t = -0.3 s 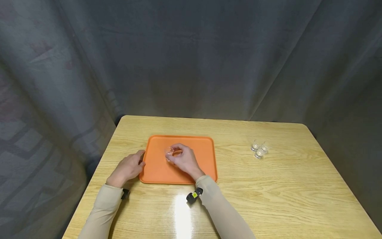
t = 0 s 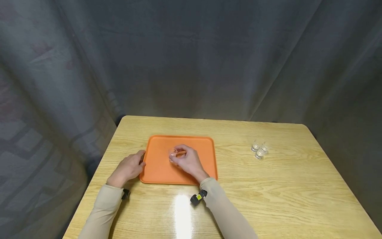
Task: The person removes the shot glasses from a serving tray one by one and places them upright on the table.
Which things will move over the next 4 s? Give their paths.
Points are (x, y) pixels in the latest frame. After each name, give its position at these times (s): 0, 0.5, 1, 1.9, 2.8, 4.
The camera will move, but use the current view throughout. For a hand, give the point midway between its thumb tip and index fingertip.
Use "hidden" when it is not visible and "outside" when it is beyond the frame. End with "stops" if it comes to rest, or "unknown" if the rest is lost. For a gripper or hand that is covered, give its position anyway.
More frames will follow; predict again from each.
clear shot glass: (173, 155) (179, 156) (187, 156) (202, 155) (222, 152) (248, 153)
right hand: (172, 154) (179, 155) (188, 155) (204, 155) (227, 150) (253, 149)

